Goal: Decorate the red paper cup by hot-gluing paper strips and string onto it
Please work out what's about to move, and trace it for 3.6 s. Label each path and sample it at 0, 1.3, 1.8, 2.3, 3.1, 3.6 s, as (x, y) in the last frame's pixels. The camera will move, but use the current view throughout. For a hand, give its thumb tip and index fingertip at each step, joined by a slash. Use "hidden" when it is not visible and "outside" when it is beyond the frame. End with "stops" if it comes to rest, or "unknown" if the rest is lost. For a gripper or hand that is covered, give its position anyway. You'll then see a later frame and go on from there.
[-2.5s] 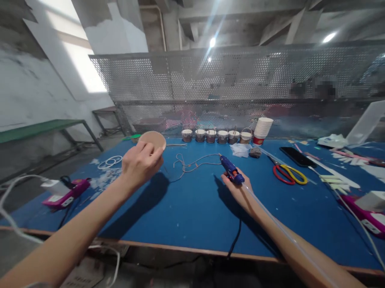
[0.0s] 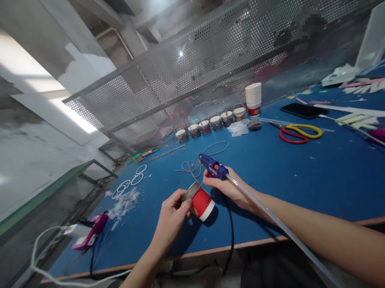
red paper cup: (201, 202) (200, 197) (195, 192) (186, 181) stops
blue hot glue gun: (213, 167) (212, 171) (213, 174) (214, 187) (208, 191) (210, 189)
left hand: (191, 201)/(194, 203) (193, 200)/(194, 206) (191, 197)/(192, 203) (183, 188)/(185, 191) stops
right hand: (204, 181)/(206, 177) (203, 185)/(205, 181) (203, 191)/(205, 185) (204, 203)/(205, 200) (203, 199)/(212, 208) (202, 198)/(212, 205)

